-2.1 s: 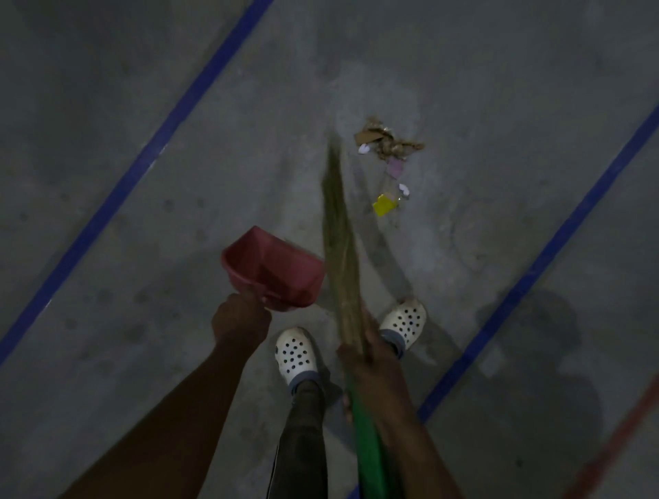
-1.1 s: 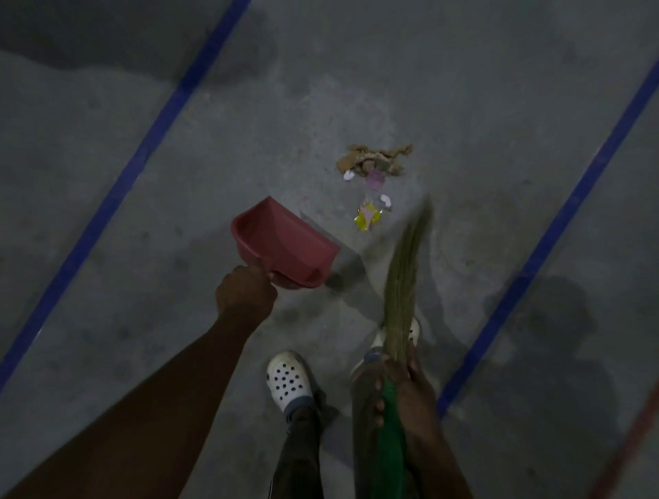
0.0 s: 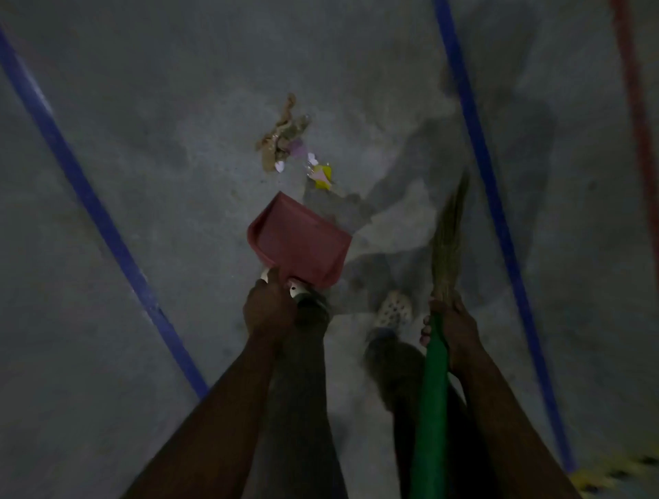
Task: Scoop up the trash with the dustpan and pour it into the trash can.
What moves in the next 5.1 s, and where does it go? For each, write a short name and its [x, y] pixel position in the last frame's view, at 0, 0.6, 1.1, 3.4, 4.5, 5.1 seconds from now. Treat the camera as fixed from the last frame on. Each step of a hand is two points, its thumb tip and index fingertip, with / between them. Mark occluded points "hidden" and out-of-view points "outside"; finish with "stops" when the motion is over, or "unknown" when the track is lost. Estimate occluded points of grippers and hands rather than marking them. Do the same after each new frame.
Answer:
red plastic dustpan: [299, 241] [244, 281] [202, 255] [220, 95] [119, 100] outside
grass broom with green handle: [442, 303] [300, 336] [312, 348] hidden [139, 236] outside
pile of paper and cardboard scraps: [291, 149] [291, 149] [291, 149] [228, 101] [137, 108] outside
left hand: [288, 291]/[278, 269] [208, 315]/[203, 300] [169, 285]/[163, 272] [160, 80]/[174, 73] [25, 150]/[38, 131] outside
right hand: [432, 307]/[432, 300] [290, 336]/[308, 318] [298, 341]/[321, 332] unknown

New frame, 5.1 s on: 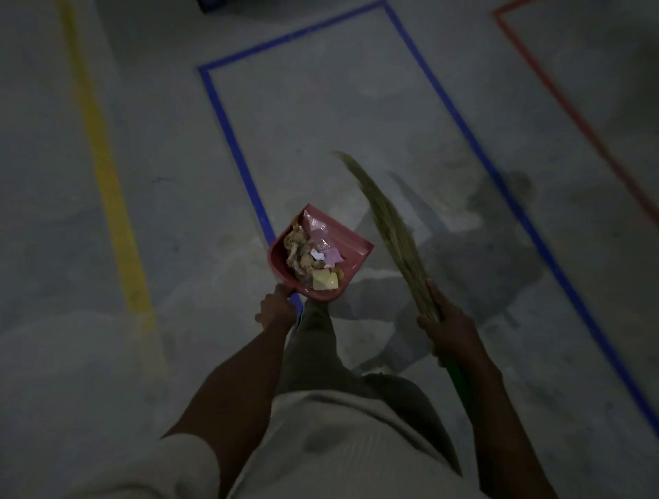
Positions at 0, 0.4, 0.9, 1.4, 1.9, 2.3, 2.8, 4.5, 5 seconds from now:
red plastic dustpan: [318, 254] [366, 234] [470, 102] outside outside outside outside hidden hidden
grass broom with green handle: [420, 293] [452, 278] [530, 163] outside outside outside outside hidden hidden
pile of paper and cardboard scraps: [312, 257] [358, 238] [448, 139] [591, 126] outside outside outside outside outside
left hand: [288, 304]/[286, 293] [320, 269]/[322, 259] [404, 126]/[409, 123] [600, 79]/[604, 80] outside outside outside unknown
right hand: [421, 318]/[435, 278] [446, 297]/[471, 258] [510, 181]/[551, 159] outside outside outside outside unknown

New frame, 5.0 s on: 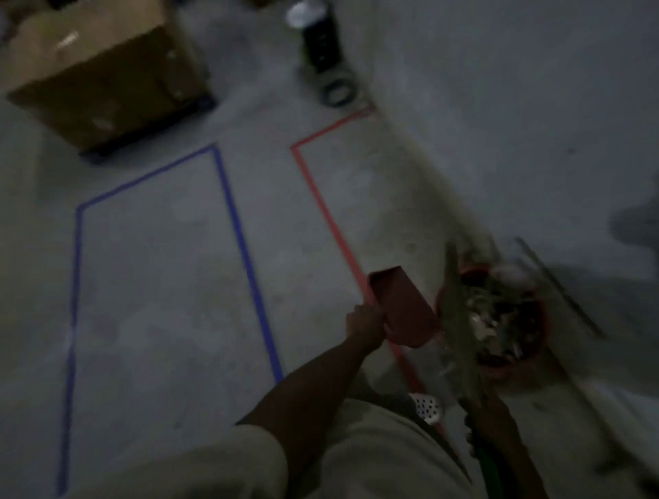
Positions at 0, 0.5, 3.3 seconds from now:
red plastic dustpan: hidden [206, 473] [85, 372]
grass broom with green handle: hidden [281, 431] [100, 399]

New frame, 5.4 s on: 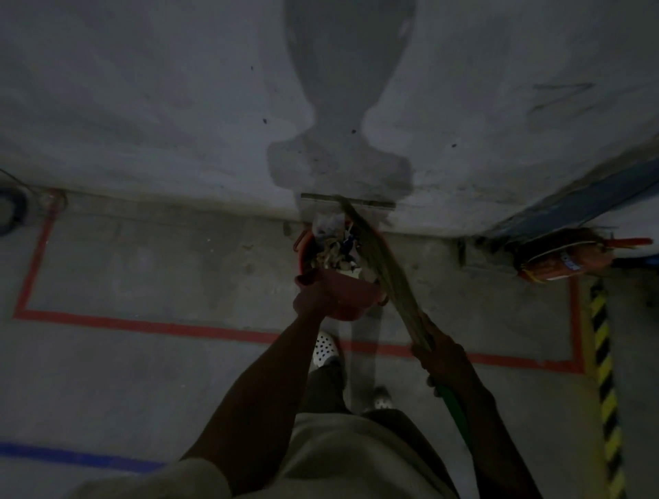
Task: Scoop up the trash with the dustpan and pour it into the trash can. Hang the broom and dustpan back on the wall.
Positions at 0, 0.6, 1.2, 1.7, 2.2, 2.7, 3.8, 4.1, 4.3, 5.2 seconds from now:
red plastic dustpan: [345, 294] [362, 339] [392, 382] [377, 430] outside outside outside outside outside outside
grass broom with green handle: [417, 327] [430, 321] [442, 332] [420, 341] [397, 431] [406, 488] outside outside outside outside
left hand: [338, 293]/[318, 281] [349, 331]/[333, 334] [365, 390]/[371, 383] [357, 459]/[370, 433] outside outside/[356, 483] [548, 432]/[545, 469] outside outside unknown
right hand: [414, 347]/[425, 311] [430, 342]/[429, 313] [431, 328]/[424, 333] [410, 329]/[394, 338] [412, 411]/[383, 412] [401, 433]/[403, 416] outside outside outside outside

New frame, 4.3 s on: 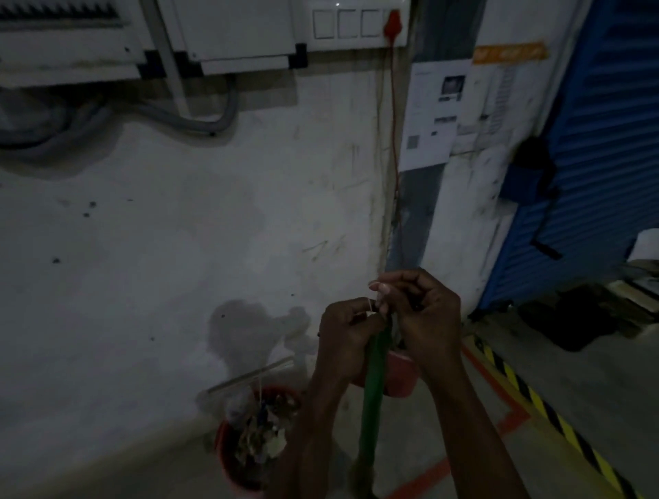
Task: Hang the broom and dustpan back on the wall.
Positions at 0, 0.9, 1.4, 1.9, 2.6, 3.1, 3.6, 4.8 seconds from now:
red plastic dustpan: [394, 374] [432, 250] [440, 168] [470, 134] [531, 106] [520, 89] [538, 80] [536, 81]
grass broom with green handle: [369, 437] [454, 242] [458, 160] [491, 113] [558, 101] [555, 55] [576, 22] [568, 15]
left hand: [383, 312]/[387, 325] [461, 175]/[465, 186] [465, 105]/[466, 112] [496, 77]/[495, 80] [575, 4]/[569, 11] outside outside outside
right hand: [382, 287]/[381, 282] [453, 204]/[460, 192] [453, 134]/[458, 123] [486, 102]/[492, 94] [574, 19]/[564, 24] outside outside outside

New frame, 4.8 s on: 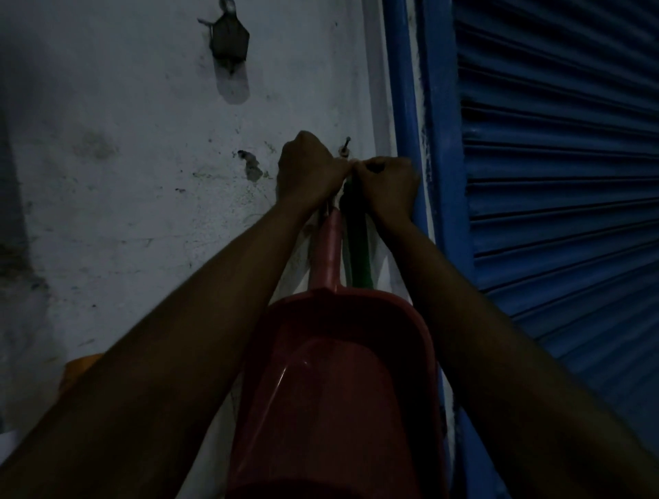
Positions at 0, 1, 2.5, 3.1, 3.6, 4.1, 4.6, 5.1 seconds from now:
red plastic dustpan: [338, 396] [370, 475] [355, 496] [346, 462] [371, 429] [371, 403] [375, 385] [378, 409]
left hand: [340, 163]/[326, 172] [298, 237]/[300, 246] [318, 222]/[308, 204] [335, 190]/[338, 198] [338, 161]/[339, 169] [334, 137]/[333, 143] [340, 140]/[333, 155] [319, 184]/[310, 186]
right hand: [359, 161]/[358, 173] [366, 244]/[364, 252] [326, 232]/[326, 240] [358, 200]/[358, 206] [368, 172]/[371, 186] [379, 148]/[379, 159] [359, 148]/[364, 160] [349, 184]/[355, 192]

